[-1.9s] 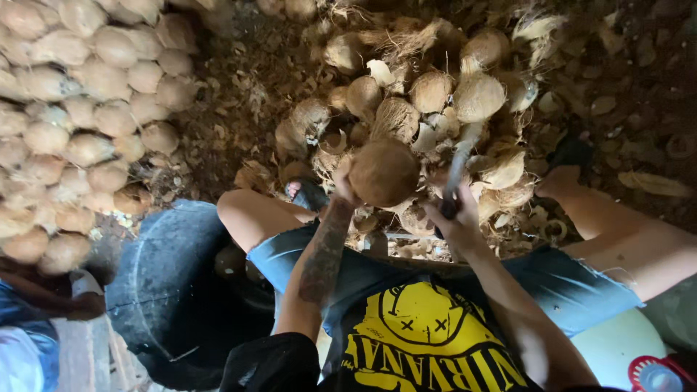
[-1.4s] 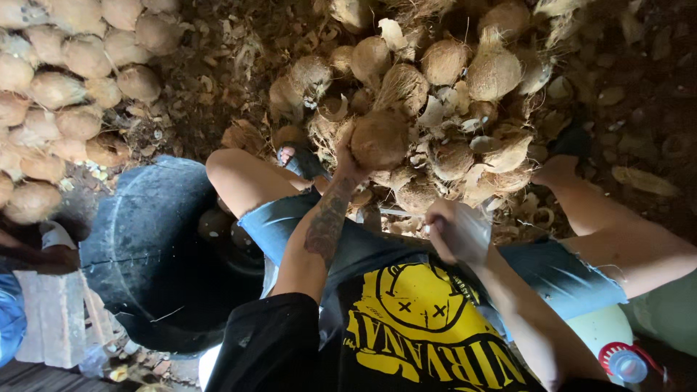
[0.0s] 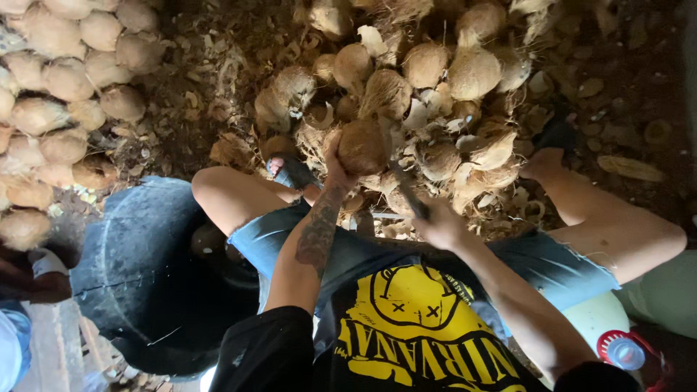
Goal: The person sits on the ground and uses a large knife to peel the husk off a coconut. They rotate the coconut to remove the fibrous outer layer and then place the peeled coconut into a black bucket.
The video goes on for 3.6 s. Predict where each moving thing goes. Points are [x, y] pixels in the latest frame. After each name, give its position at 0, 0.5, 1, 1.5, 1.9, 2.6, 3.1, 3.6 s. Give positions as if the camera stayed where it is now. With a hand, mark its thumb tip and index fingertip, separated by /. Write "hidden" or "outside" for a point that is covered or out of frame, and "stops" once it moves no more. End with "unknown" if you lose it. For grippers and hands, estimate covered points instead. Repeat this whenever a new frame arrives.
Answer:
large black-handled knife: [399, 172] [498, 242] [473, 239] [440, 195] [425, 162] [422, 153] [410, 179] [427, 184]
right hand: [412, 225]/[415, 228] [422, 236]/[423, 236] [415, 238]/[422, 244] [412, 241]/[416, 246] [418, 220]/[425, 228] [422, 220]/[426, 223] [416, 231]/[423, 242] [418, 222]/[427, 222]

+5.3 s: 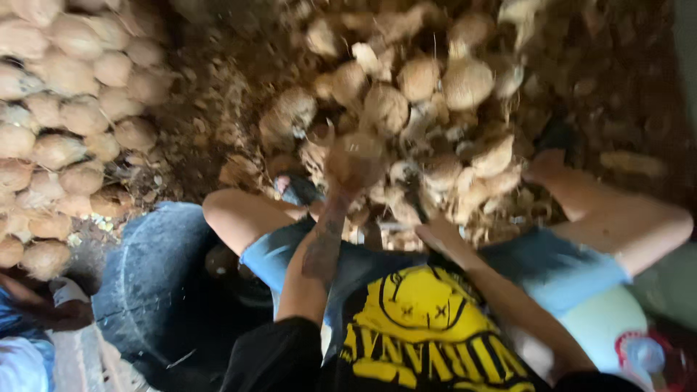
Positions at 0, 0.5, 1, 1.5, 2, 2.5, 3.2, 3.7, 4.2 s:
round brown coconut: [356, 162] [361, 155] [361, 158] [363, 153] [358, 150] [366, 156] [369, 159] [373, 154] [366, 155]
large black-handled knife: [412, 191] [437, 208] [544, 270] [514, 169] [468, 159] [405, 183] [402, 181] [423, 202] [435, 192]
left hand: [326, 145]/[344, 157] [333, 148]/[358, 143] [332, 145]/[351, 152] [330, 135]/[349, 127] [323, 139]/[344, 127] [338, 144]/[358, 137] [344, 145]/[363, 142] [365, 141]/[364, 125] [336, 137]/[362, 136]
right hand: [416, 229]/[421, 238] [456, 234]/[447, 229] [424, 232]/[428, 224] [436, 223]/[439, 225] [438, 216]/[443, 229] [412, 244]/[424, 247] [421, 240]/[430, 248] [414, 246]/[427, 261] [428, 223]/[436, 222]

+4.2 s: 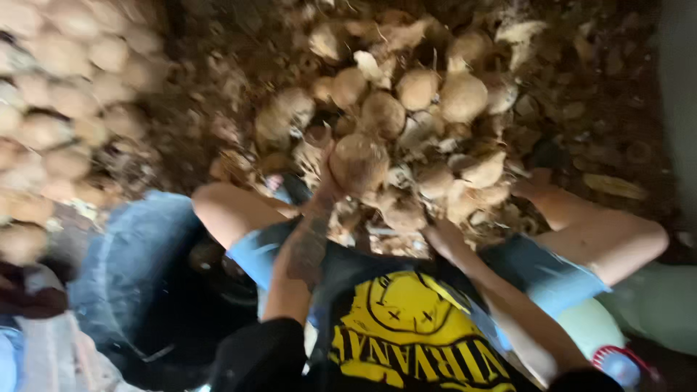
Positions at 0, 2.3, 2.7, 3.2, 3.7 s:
round brown coconut: [358, 162] [352, 157] [355, 159] [352, 159] [360, 148]
large black-handled knife: [423, 204] [416, 209] [562, 281] [478, 165] [385, 173]
right hand: [413, 234]/[421, 233] [400, 231]/[412, 241] [419, 233]/[418, 239] [408, 226]/[414, 230] [399, 241]/[411, 251]

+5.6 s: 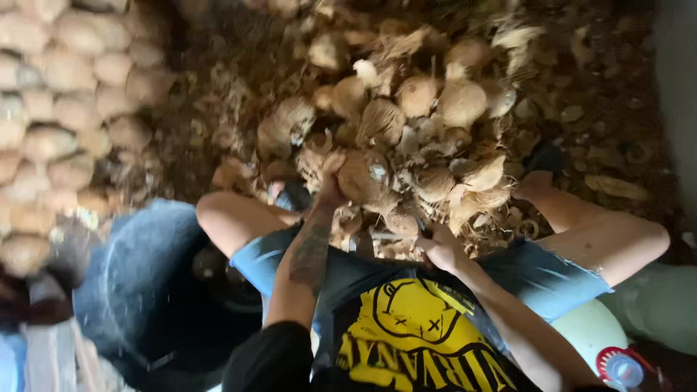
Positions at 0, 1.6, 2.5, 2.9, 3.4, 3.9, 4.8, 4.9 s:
round brown coconut: [364, 176] [359, 169] [362, 161] [364, 171] [367, 171] stops
large black-handled knife: [417, 210] [517, 293] [472, 255] [416, 202] [410, 204] [389, 192] [460, 188] [548, 246]
left hand: [347, 157]/[358, 152] [332, 154]/[350, 156] [342, 146]/[359, 147] [340, 151]/[363, 150] [343, 153]/[359, 155] [343, 152]/[356, 182] [339, 150]/[362, 153] [349, 155]/[365, 160]
right hand: [418, 245]/[421, 254] [414, 238]/[415, 241] [402, 271]/[410, 272] [419, 243]/[421, 249] [412, 245]/[415, 250] [408, 245]/[408, 243] [429, 235]/[431, 239] [432, 237]/[431, 236]

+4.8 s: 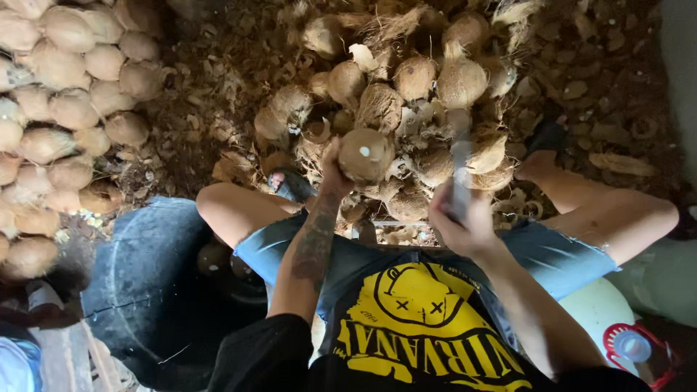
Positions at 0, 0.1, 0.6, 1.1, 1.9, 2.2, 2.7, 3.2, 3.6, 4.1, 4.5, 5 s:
round brown coconut: [365, 156] [367, 160] [363, 161] [361, 161] [363, 157] [366, 159] [367, 150] [349, 144] [363, 156] [366, 155] [370, 152] [371, 151]
large black-handled knife: [461, 169] [551, 224] [443, 165] [404, 168] [441, 145] [469, 246] [396, 174] [488, 147] [411, 199] [468, 249] [425, 162] [416, 157]
left hand: [336, 137]/[360, 139] [346, 141]/[363, 146] [337, 139]/[353, 140] [339, 146]/[358, 145] [326, 136]/[356, 133] [340, 142]/[365, 147] [342, 134]/[365, 135] [318, 132]/[346, 127] [341, 135]/[356, 142] [350, 136]/[352, 147] [356, 128]/[353, 133] [359, 133]/[367, 138]
right hand: [431, 218]/[433, 222] [433, 220]/[432, 219] [419, 211]/[424, 232] [418, 226]/[421, 229] [427, 200]/[430, 211] [418, 221]/[418, 217] [399, 226]/[402, 228] [438, 226]/[436, 241] [408, 230]/[403, 220] [411, 223]/[417, 227] [422, 219]/[429, 221] [422, 222]/[427, 224]

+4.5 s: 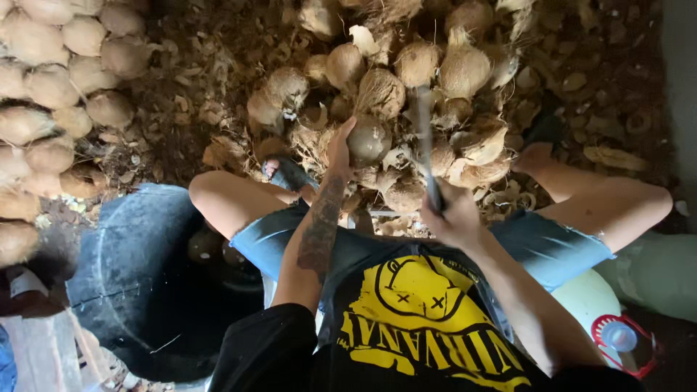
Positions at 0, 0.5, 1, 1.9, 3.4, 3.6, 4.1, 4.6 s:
round brown coconut: [368, 140] [370, 140] [367, 144] [365, 156] [367, 145] [370, 139] [364, 142] [362, 143]
large black-handled knife: [426, 152] [416, 147] [401, 168] [553, 292] [412, 177] [451, 139] [395, 164] [450, 227]
left hand: [355, 116]/[351, 120] [358, 121]/[366, 126] [343, 126]/[364, 119] [346, 135]/[358, 136] [350, 136]/[358, 136] [341, 131]/[364, 126] [345, 138]/[361, 135] [334, 133]/[352, 127]
right hand: [421, 211]/[428, 213] [420, 213]/[425, 215] [411, 226]/[414, 227] [429, 224]/[431, 221] [408, 215]/[412, 229] [419, 197]/[422, 219] [404, 218]/[408, 219] [407, 220]/[411, 229]

